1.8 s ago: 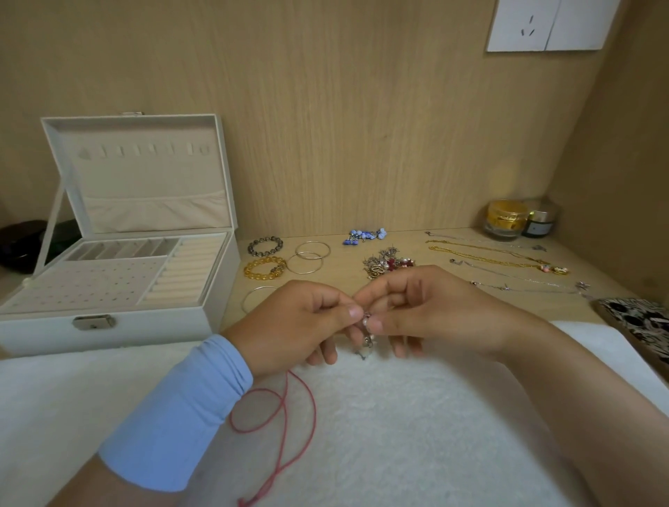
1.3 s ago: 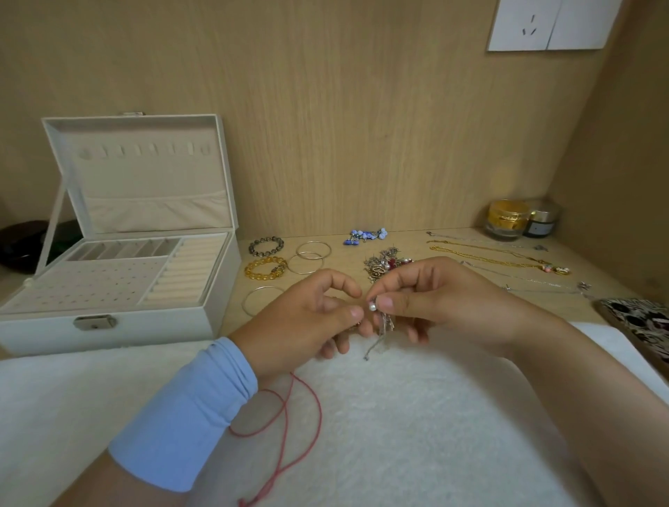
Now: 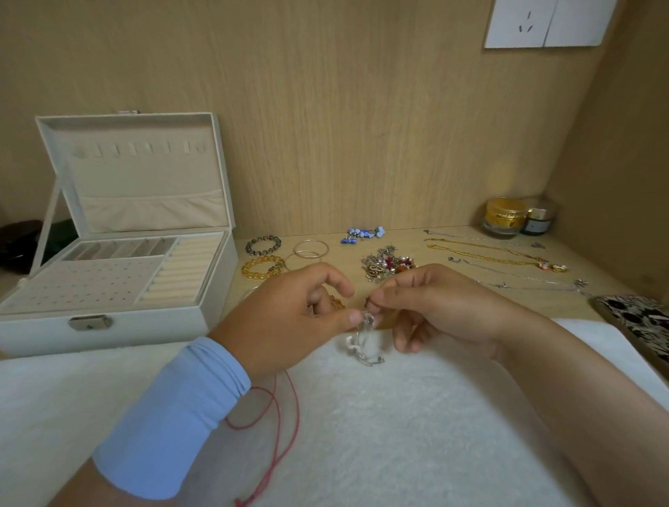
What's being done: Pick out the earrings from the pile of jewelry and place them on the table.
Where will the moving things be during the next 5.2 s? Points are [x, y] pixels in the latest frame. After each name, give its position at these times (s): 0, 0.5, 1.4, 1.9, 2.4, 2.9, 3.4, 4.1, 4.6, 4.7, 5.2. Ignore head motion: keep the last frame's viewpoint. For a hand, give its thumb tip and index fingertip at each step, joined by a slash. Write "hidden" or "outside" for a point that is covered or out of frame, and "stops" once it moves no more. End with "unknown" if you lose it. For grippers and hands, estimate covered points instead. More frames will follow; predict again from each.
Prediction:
silver chain with butterfly pendant: [365, 335] [362, 330] [365, 329] [367, 330] [370, 314] [366, 326] [400, 301] [382, 299] [378, 329] [377, 339] [373, 358]
left hand: [361, 310]/[354, 297] [350, 302]/[354, 317] [365, 304]/[365, 308] [357, 304]/[357, 318] [347, 290]/[353, 307] [349, 285]/[357, 321] [338, 267]/[316, 308] [350, 305]/[353, 314] [337, 328]/[342, 346] [335, 316]/[339, 334] [334, 373]/[336, 365]
right hand: [369, 297]/[368, 314] [383, 317]/[389, 325] [366, 302]/[368, 310] [367, 304]/[378, 328] [373, 285]/[377, 316] [379, 325]/[386, 337] [393, 269]/[385, 307] [402, 249]/[414, 274] [404, 330]/[418, 307] [410, 345]/[412, 321] [417, 323]/[399, 322]

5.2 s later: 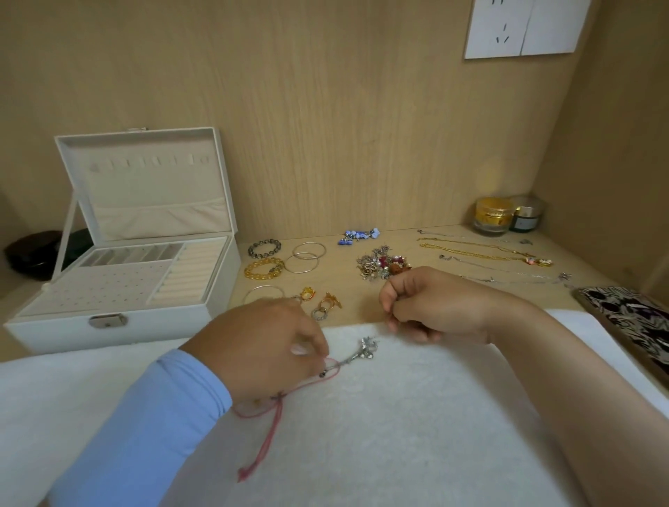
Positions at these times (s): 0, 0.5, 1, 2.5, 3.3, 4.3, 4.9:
pink cord necklace with pale pendant: [276, 412] [277, 408] [280, 391] [273, 422] [274, 404] [277, 395] [277, 395]
silver chain with butterfly pendant: [365, 348] [372, 332] [358, 292] [368, 329] [349, 304] [366, 302] [351, 292]
small silver bead earrings: hidden hidden hidden hidden [343, 380] [311, 379] [311, 379]
left hand: [327, 360]/[329, 354] [365, 333]/[371, 333] [345, 293]/[353, 307] [354, 327]/[354, 336] [348, 283]/[349, 295] [358, 305]/[361, 313] [348, 286]/[356, 302]
right hand: [405, 315]/[387, 314] [378, 289]/[370, 294] [382, 237]/[397, 277] [379, 327]/[382, 335] [358, 290]/[356, 304] [363, 276]/[375, 305] [359, 292]/[356, 293]

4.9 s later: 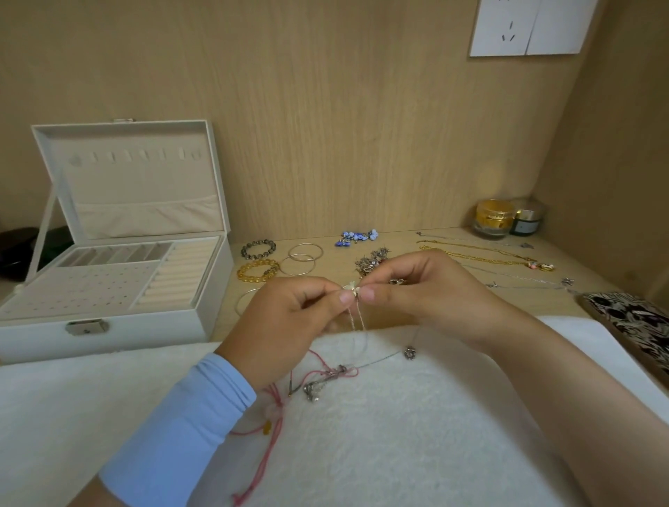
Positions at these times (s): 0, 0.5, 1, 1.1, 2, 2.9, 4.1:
silver chain with butterfly pendant: [354, 298] [354, 290] [352, 282] [359, 279] [355, 293] hidden [415, 404]
silver necklace with round pendant: [378, 361] [378, 361] [378, 361] [378, 361] [378, 361] [378, 361] [387, 255]
left hand: [351, 291]/[360, 309] [340, 278]/[332, 307] [331, 262]/[322, 291] [346, 277]/[333, 298] [334, 274]/[357, 296] [301, 279]/[312, 272] [302, 239]/[318, 241]
right hand: [363, 297]/[359, 298] [373, 270]/[384, 296] [379, 275]/[412, 306] [378, 272]/[390, 310] [360, 282]/[359, 286] [412, 244]/[425, 259] [388, 241]/[385, 264]

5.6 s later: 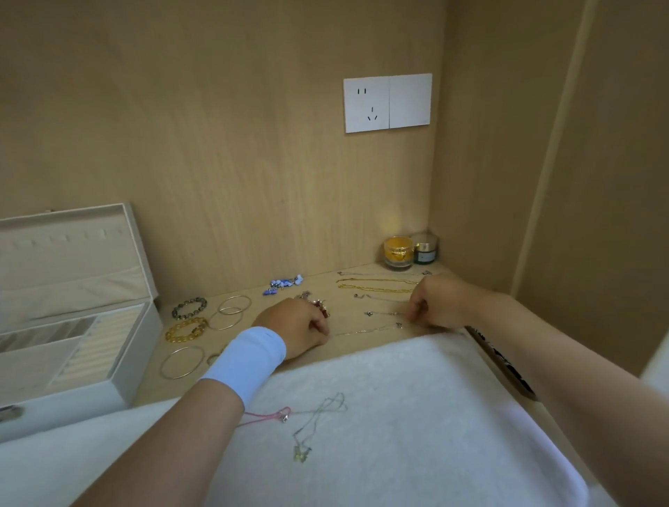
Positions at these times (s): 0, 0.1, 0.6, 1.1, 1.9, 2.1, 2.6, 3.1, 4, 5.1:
pink cord necklace with pale pendant: [266, 417] [266, 417] [266, 417] [196, 470] [197, 461] [194, 460] [190, 461] [187, 465] [200, 450] [214, 430]
silver chain with butterfly pendant: [311, 429] [311, 429] [311, 429] [306, 438] [289, 429] [293, 426] [293, 424] [290, 423] [268, 396] [243, 361]
silver necklace with round pendant: [364, 330] [364, 331] [370, 332] [378, 334] stops
left hand: [324, 334]/[328, 334] [319, 336]/[325, 334] [292, 401]/[293, 393] [257, 390]/[256, 397] [251, 364]/[264, 356] [251, 361]/[253, 361] [247, 358]/[242, 350] [244, 356]/[244, 359] [204, 318]/[204, 328] [145, 253]/[137, 268]
right hand: [425, 315]/[410, 323] [422, 311]/[405, 317] [311, 420]/[301, 406] [285, 413]/[287, 408] [257, 353]/[256, 363] [254, 360]/[259, 364] [245, 351]/[249, 364] [249, 348]/[243, 362] [265, 337]/[259, 371] [267, 334]/[285, 349]

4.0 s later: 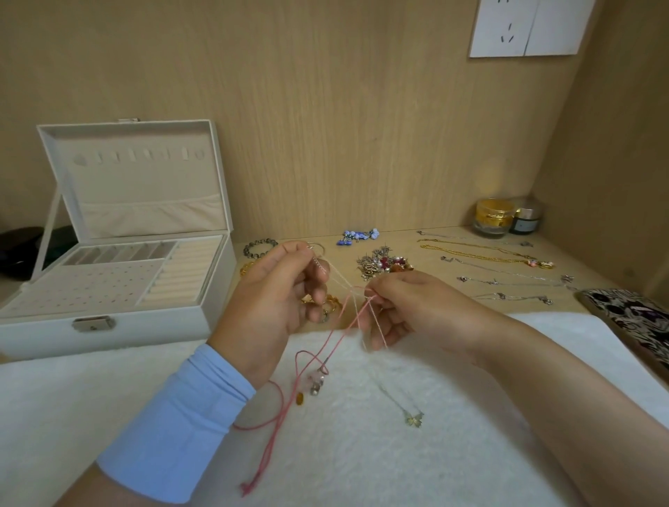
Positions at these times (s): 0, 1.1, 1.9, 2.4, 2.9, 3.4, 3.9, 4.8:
pink cord necklace with pale pendant: [293, 394] [306, 376] [334, 361] [343, 348] [331, 339] [345, 366] [360, 375] [309, 357]
silver chain with butterfly pendant: [378, 350] [361, 307] [381, 295] [397, 290] [382, 277] [417, 383] [438, 409] [410, 383]
left hand: [309, 252]/[315, 262] [274, 157]/[267, 171] [392, 252]/[380, 227] [338, 295]/[356, 313] [298, 332]/[284, 356] [307, 380]/[325, 380] [377, 353]/[376, 340] [294, 300]/[300, 307]
right hand: [369, 285]/[363, 321] [367, 282]/[389, 302] [378, 216]/[360, 220] [390, 210]/[374, 216] [373, 247]/[371, 263] [408, 371]/[414, 376] [397, 384]/[398, 371] [389, 281]/[392, 286]

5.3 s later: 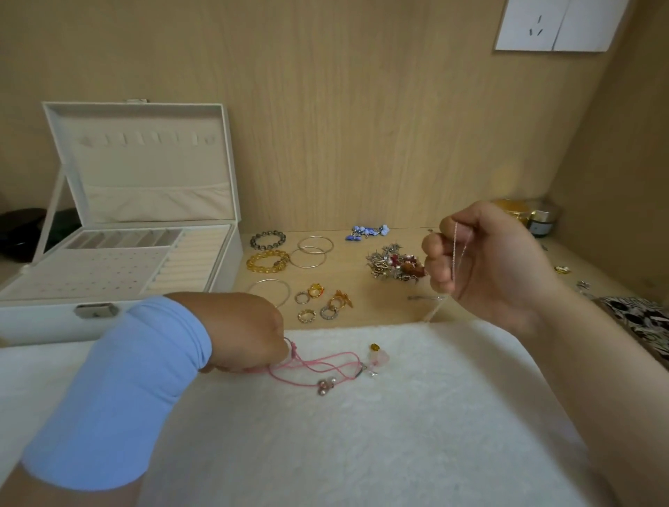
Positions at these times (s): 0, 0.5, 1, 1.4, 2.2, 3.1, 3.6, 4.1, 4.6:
pink cord necklace with pale pendant: [326, 367] [348, 367] [320, 349] [345, 374] [344, 369] [340, 326] [325, 326] [343, 346] [310, 395]
silver chain with butterfly pendant: [444, 287] [433, 300] [411, 336] [399, 366] [398, 337] [401, 328] [378, 316] [394, 317] [412, 417]
left hand: [283, 344]/[270, 360] [355, 360]/[343, 363] [320, 324]/[316, 331] [316, 381]/[317, 380] [357, 333]/[359, 347] [360, 291]/[365, 305] [341, 287]/[341, 300] [328, 348]/[317, 354] [303, 340]/[328, 345]
right hand: [449, 223]/[469, 241] [430, 221]/[448, 246] [398, 292]/[428, 310] [400, 349]/[384, 338] [391, 325]/[391, 329] [386, 265]/[385, 280] [367, 283]/[373, 298] [385, 280]/[397, 293] [421, 397]/[413, 392]

